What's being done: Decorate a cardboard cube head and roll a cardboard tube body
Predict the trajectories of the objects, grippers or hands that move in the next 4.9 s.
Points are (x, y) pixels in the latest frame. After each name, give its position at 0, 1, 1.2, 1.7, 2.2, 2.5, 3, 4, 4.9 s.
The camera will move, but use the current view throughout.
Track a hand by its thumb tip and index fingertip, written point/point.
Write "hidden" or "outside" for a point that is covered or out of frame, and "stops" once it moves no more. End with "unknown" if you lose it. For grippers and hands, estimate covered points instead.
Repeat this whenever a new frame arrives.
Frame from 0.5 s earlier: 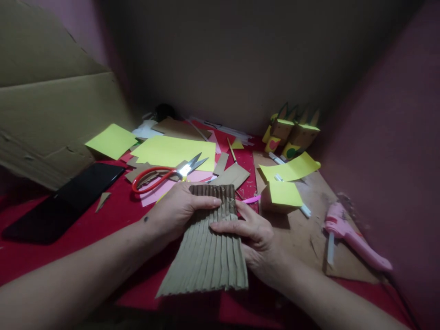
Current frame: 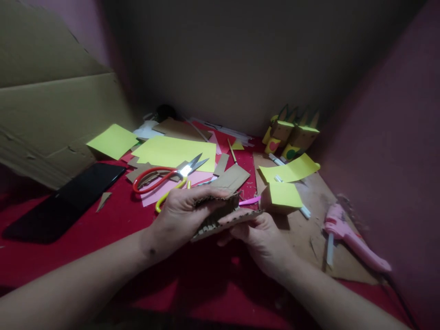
corrugated cardboard piece: (221, 216) (227, 216) (224, 223) (224, 231) (227, 224) (222, 224) (224, 227) (231, 201) (238, 204)
left hand: (226, 202)/(232, 197) (212, 233)/(240, 211) (211, 239)/(244, 222) (209, 244)/(243, 231) (207, 231)/(236, 218) (202, 223)/(231, 208) (203, 232)/(234, 216) (232, 215)/(230, 213) (228, 207)/(227, 224)
right hand: (230, 228)/(223, 223) (234, 214)/(224, 221) (229, 222)/(221, 226) (232, 228)/(221, 231) (235, 218)/(223, 229) (236, 222)/(224, 225) (236, 221)/(223, 224) (239, 208)/(232, 214) (246, 208)/(235, 210)

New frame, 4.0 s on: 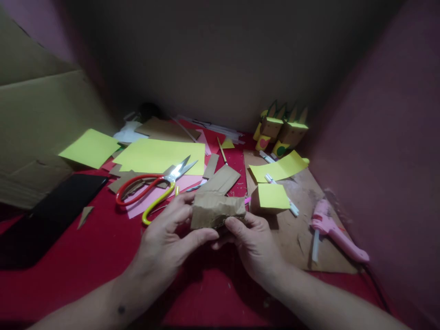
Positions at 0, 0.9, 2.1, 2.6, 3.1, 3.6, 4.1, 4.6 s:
corrugated cardboard piece: (217, 212) (224, 215) (217, 216) (208, 218) (212, 224) (205, 218) (211, 216) (223, 214)
left hand: (218, 227)/(217, 224) (213, 219)/(214, 236) (223, 230)/(219, 236) (210, 227)/(211, 231) (212, 230)/(212, 236) (207, 225)/(208, 227) (216, 222)/(215, 226) (216, 234)/(218, 223)
right hand: (225, 220)/(219, 225) (231, 221)/(222, 220) (228, 227)/(220, 229) (220, 231)/(216, 227) (229, 223)/(218, 224) (215, 237)/(213, 230) (220, 236)/(216, 227) (227, 225)/(221, 213)

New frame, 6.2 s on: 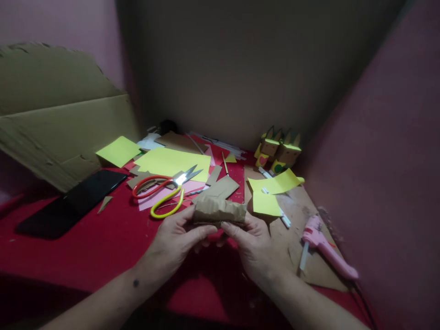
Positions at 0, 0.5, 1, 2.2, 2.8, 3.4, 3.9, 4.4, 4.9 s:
corrugated cardboard piece: (219, 212) (214, 219) (214, 219) (221, 219) (225, 219) (223, 220) (228, 219) (221, 217) (220, 211)
left hand: (219, 226)/(216, 220) (214, 235)/(211, 225) (196, 215)/(194, 199) (228, 250)/(222, 200) (204, 225)/(224, 201) (216, 234)/(224, 206) (215, 234)/(225, 218) (215, 230)/(219, 205) (202, 227)/(199, 216)
right hand: (217, 224)/(213, 221) (220, 236)/(209, 234) (223, 233)/(212, 239) (220, 236)/(205, 243) (211, 234)/(205, 233) (212, 236)/(206, 229) (213, 236)/(212, 228) (216, 233)/(212, 218) (222, 225)/(221, 214)

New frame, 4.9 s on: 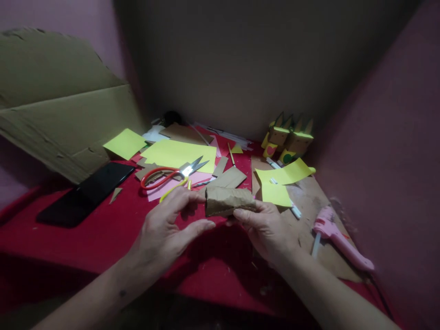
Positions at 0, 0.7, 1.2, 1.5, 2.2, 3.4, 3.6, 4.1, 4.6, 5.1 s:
corrugated cardboard piece: (229, 201) (229, 201) (230, 201) (229, 200) (222, 199) (216, 194) (218, 194) (220, 195) (223, 197) (228, 199)
left hand: (211, 216)/(207, 206) (227, 214)/(230, 211) (228, 212)/(235, 207) (227, 211)/(235, 204) (217, 209)/(214, 210) (215, 204)/(216, 195) (217, 204)/(222, 194) (217, 206)/(225, 197) (221, 207)/(229, 200) (224, 210)/(234, 202)
right hand: (231, 215)/(230, 204) (231, 212)/(229, 200) (230, 214)/(229, 206) (229, 214)/(228, 206) (227, 221)/(230, 214) (230, 205)/(225, 203) (233, 202)/(231, 210) (231, 207)/(228, 207) (226, 213)/(225, 205) (226, 214)/(232, 212)

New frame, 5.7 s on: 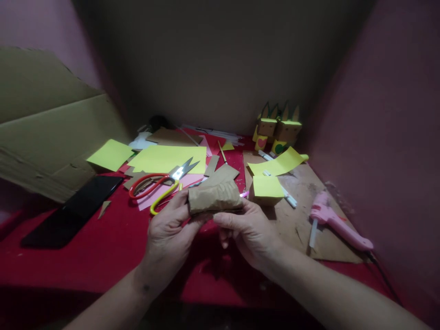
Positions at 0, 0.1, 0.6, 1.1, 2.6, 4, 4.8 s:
corrugated cardboard piece: (214, 199) (217, 199) (201, 196) (199, 200) (222, 190) (219, 205) (220, 201)
left hand: (211, 210)/(221, 202) (213, 212)/(223, 204) (201, 210)/(199, 208) (192, 209)/(191, 200) (226, 200)/(221, 190) (220, 220)/(221, 207) (214, 217)/(219, 208)
right hand: (212, 217)/(218, 210) (212, 216)/(220, 215) (241, 188)/(227, 201) (227, 218)/(226, 201) (238, 196)/(262, 162) (243, 211)/(235, 201) (242, 219)/(231, 218)

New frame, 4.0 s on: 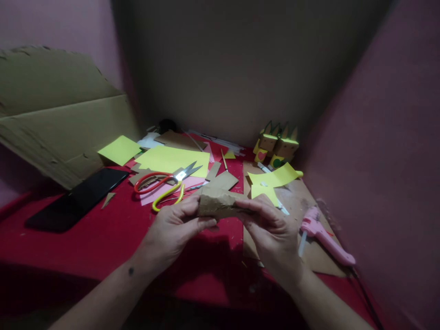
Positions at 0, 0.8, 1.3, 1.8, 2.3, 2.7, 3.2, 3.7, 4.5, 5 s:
corrugated cardboard piece: (221, 205) (223, 202) (223, 221) (223, 235) (225, 198) (222, 200) (219, 203) (218, 206) (215, 218) (213, 215)
left hand: (220, 219)/(223, 208) (216, 216)/(220, 209) (217, 225)/(221, 238) (209, 226)/(208, 238) (198, 206)/(204, 187) (205, 208)/(210, 197) (200, 206)/(211, 200) (194, 205)/(208, 202) (192, 217)/(211, 214) (188, 213)/(203, 202)
right hand: (242, 214)/(236, 203) (240, 220)/(232, 216) (228, 223)/(218, 211) (216, 226)/(215, 235) (238, 185)/(246, 184) (235, 192)/(241, 190) (228, 194)/(233, 192) (238, 195)/(242, 191) (228, 211)/(226, 202) (228, 211)/(225, 201)

